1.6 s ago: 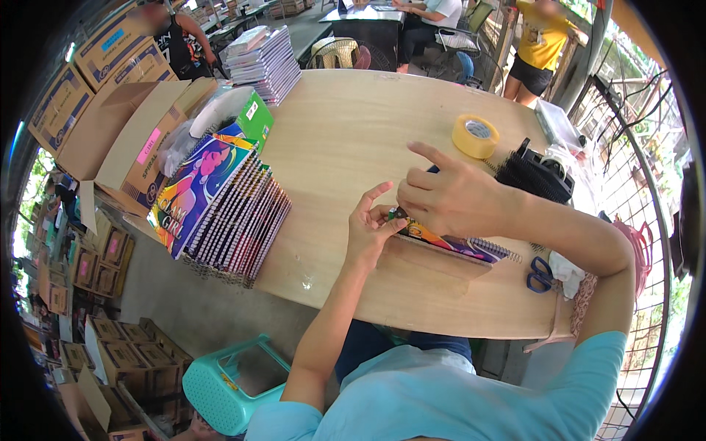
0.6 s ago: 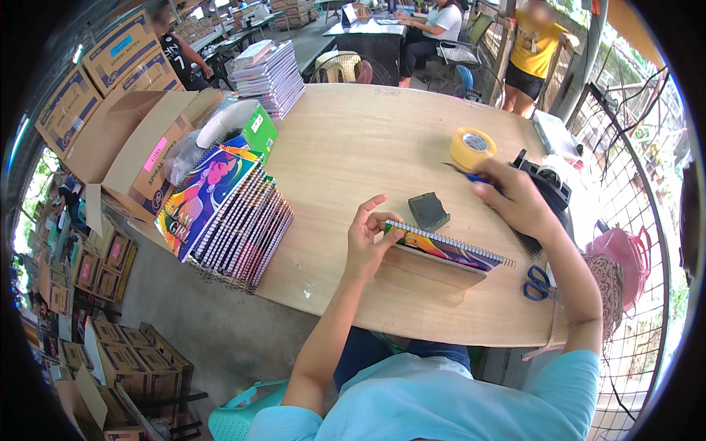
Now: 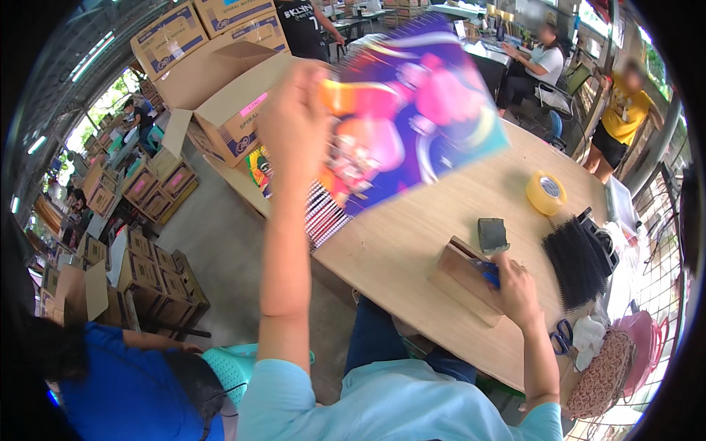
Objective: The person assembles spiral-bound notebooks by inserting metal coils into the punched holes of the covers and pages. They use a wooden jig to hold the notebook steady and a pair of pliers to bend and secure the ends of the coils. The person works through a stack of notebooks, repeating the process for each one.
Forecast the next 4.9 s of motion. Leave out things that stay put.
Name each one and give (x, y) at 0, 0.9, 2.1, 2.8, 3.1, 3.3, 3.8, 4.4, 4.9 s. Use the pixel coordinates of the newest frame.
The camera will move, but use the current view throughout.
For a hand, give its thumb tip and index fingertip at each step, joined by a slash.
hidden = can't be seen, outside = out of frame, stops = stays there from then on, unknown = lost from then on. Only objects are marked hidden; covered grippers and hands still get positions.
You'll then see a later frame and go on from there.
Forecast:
colorful spiral notebook: (408, 116) (421, 242) (305, 151) (305, 158) (312, 161) (351, 160) (422, 150) stops
stack of colorful spiral notebooks: (307, 204) (307, 204) (307, 204) (321, 193) (327, 196) (364, 198) (422, 196) stops
blue-handled pliers: (488, 271) (493, 289) stops
left hand: (320, 75)/(323, 77) (453, 226)/(455, 197) (229, 144)/(254, 138) (277, 164)/(297, 168) (284, 162)/(306, 166) (318, 154)/(341, 159) (364, 132)/(397, 137) (399, 122)/(400, 110) (345, 123)/(340, 119)
right hand: (497, 287)/(503, 261) (474, 239)/(494, 181) (340, 124)/(368, 109) (348, 195)/(377, 190) (358, 198)/(384, 190) (396, 203)/(418, 196) (460, 211)/(479, 204) (472, 190)/(476, 177) (425, 277)/(437, 274)

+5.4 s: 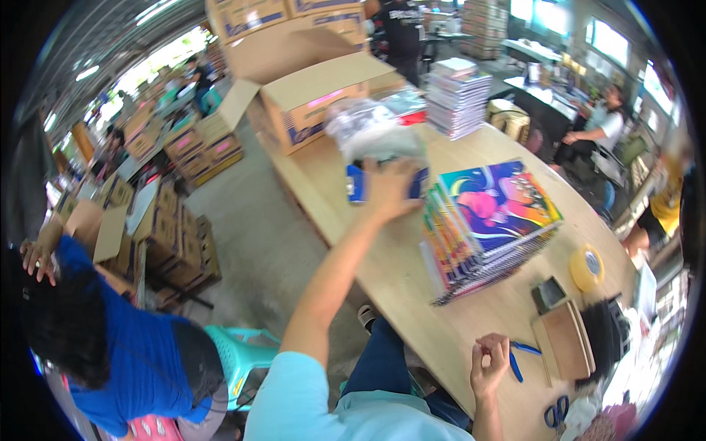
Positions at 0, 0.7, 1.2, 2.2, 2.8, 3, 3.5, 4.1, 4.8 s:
colorful spiral notebook: (500, 205) (500, 205) (486, 192) (506, 179) (520, 205) stops
stack of colorful spiral notebooks: (480, 243) (480, 243) (463, 233) (470, 214) stops
blue-handled pliers: (517, 355) (534, 337) (517, 276) (523, 265) (472, 302) (466, 300) (465, 300) (469, 298) (470, 296)
blue and green cardboard tub: (386, 168) (381, 191) stops
left hand: (408, 199)/(410, 164) (402, 273)/(403, 260) (441, 288)/(422, 284) (449, 278)/(441, 265) (446, 284)/(438, 272) (435, 284)/(433, 273) stops
right hand: (480, 346)/(479, 345) (511, 338)/(522, 330) (497, 254)/(503, 264) (512, 244)/(516, 255) (454, 308)/(472, 294) (450, 303)/(467, 290) (447, 306)/(463, 296) (450, 302)/(468, 290) (449, 299)/(468, 287)

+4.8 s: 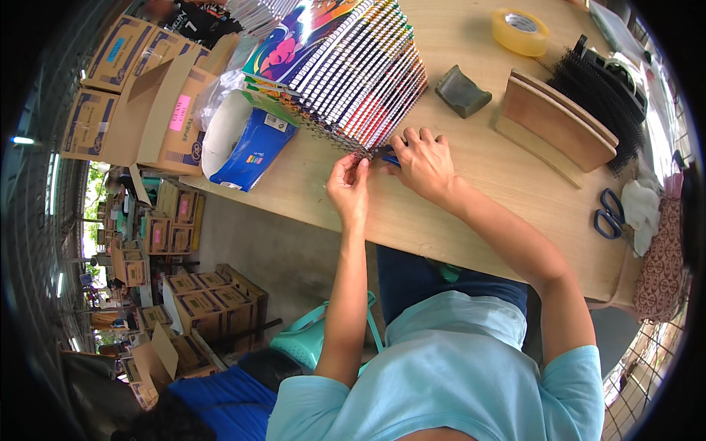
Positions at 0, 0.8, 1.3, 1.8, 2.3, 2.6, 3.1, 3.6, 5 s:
blue-handled pliers: (388, 155) (391, 154) (392, 154) (388, 153) (387, 150) (389, 149) (388, 147) (385, 146) (400, 141)
left hand: (363, 160)/(356, 153) (364, 158)/(358, 152) (363, 158)/(356, 151) (361, 157)/(355, 151) (358, 155)/(353, 149) (355, 156)/(350, 150) (355, 152)/(351, 148) (351, 150)/(347, 146) (267, 131)/(247, 122)
right hand: (390, 169)/(399, 143) (391, 170)/(404, 146) (390, 172)/(404, 149) (386, 167)/(400, 145) (384, 163)/(400, 141) (386, 162)/(400, 141) (387, 160)/(401, 141) (383, 157)/(399, 140) (396, 156)/(406, 131)

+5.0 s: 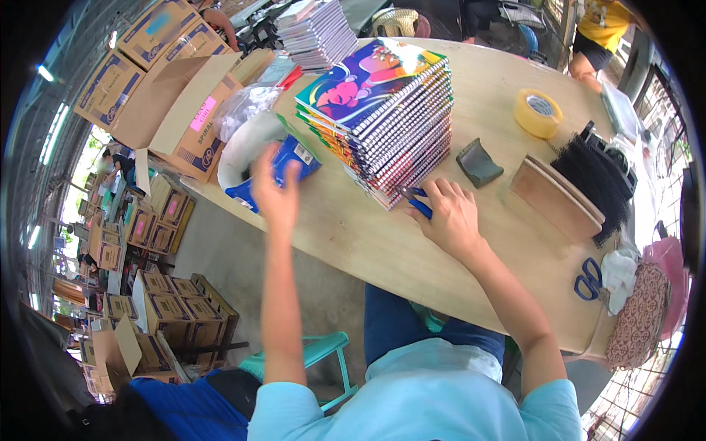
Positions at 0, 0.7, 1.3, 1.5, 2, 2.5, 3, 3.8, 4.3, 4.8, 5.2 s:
blue-handled pliers: (417, 200) (394, 195) (394, 190) (401, 189) (400, 188) (397, 185) (394, 184) (388, 175) (397, 173) (385, 178) (429, 174)
left hand: (295, 164)/(277, 149) (365, 189)/(358, 182) (365, 188)/(359, 181) (365, 189)/(359, 182) (361, 185)/(356, 179) (360, 182)/(354, 175) (357, 181)/(350, 172) (357, 176)/(350, 166) (354, 176)/(346, 164) (354, 177)/(346, 165) (245, 151)/(231, 141)
right hand: (411, 213)/(424, 191) (393, 206)/(409, 190) (395, 201)/(410, 186) (400, 200)/(417, 183) (397, 197)/(413, 183) (395, 195)/(410, 181) (388, 197)/(408, 171) (386, 188)/(408, 172) (392, 190)/(416, 166) (384, 189)/(405, 172) (414, 188)/(437, 168)

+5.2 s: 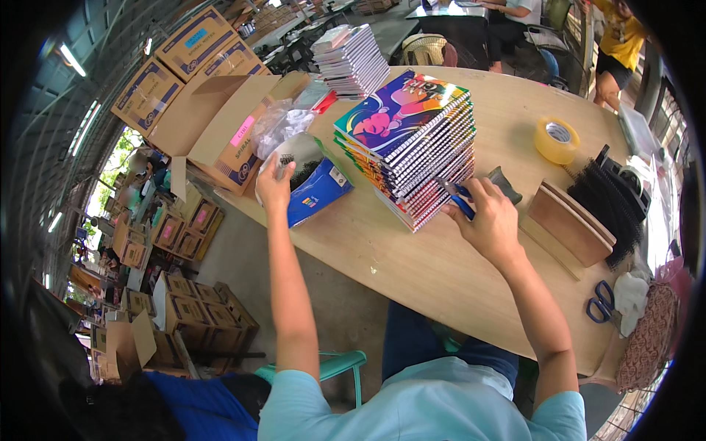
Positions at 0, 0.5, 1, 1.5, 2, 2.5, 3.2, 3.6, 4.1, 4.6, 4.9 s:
blue-handled pliers: (459, 197) (426, 195) (423, 193) (434, 190) (428, 187) (424, 184) (423, 172) (423, 178) (475, 209) (430, 187) (429, 192)
left hand: (296, 161)/(284, 151) (396, 186)/(384, 174) (392, 184)/(386, 176) (391, 184)/(385, 178) (391, 184)/(385, 176) (395, 181)/(386, 169) (387, 172)/(380, 152) (389, 173)/(384, 158) (297, 153)/(280, 134) (422, 154)/(433, 120) (419, 158)/(433, 123)
right hand: (444, 209)/(466, 192) (419, 208)/(442, 188) (419, 207)/(442, 189) (424, 202)/(448, 187) (424, 203)/(446, 187) (424, 199)/(443, 185) (418, 186)/(442, 167) (418, 191)/(441, 177) (465, 216)/(465, 198) (422, 201)/(435, 172) (419, 197)/(420, 193)

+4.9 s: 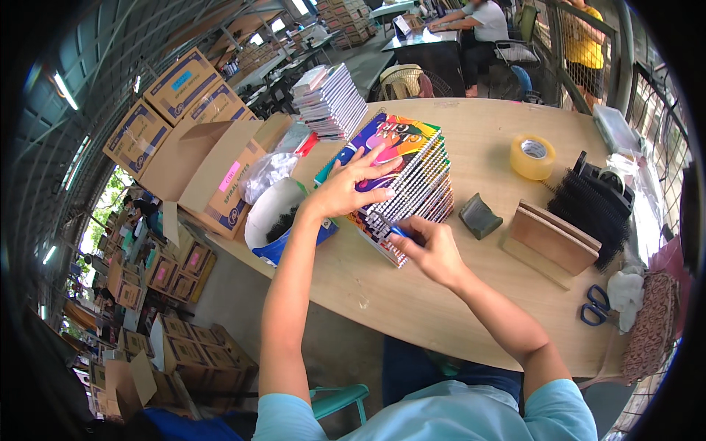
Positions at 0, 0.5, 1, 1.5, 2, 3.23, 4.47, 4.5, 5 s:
blue-handled pliers: (404, 233) (404, 233) (406, 236) (405, 239) (404, 242) (406, 252) (412, 251) stops
right hand: (394, 238)/(395, 234) (398, 244)/(408, 223) (401, 246)/(410, 224) (399, 250)/(410, 230) (397, 253)/(407, 236) (402, 261)/(413, 238) (403, 258)/(412, 246) (403, 257)/(409, 250) (406, 262)/(415, 245)

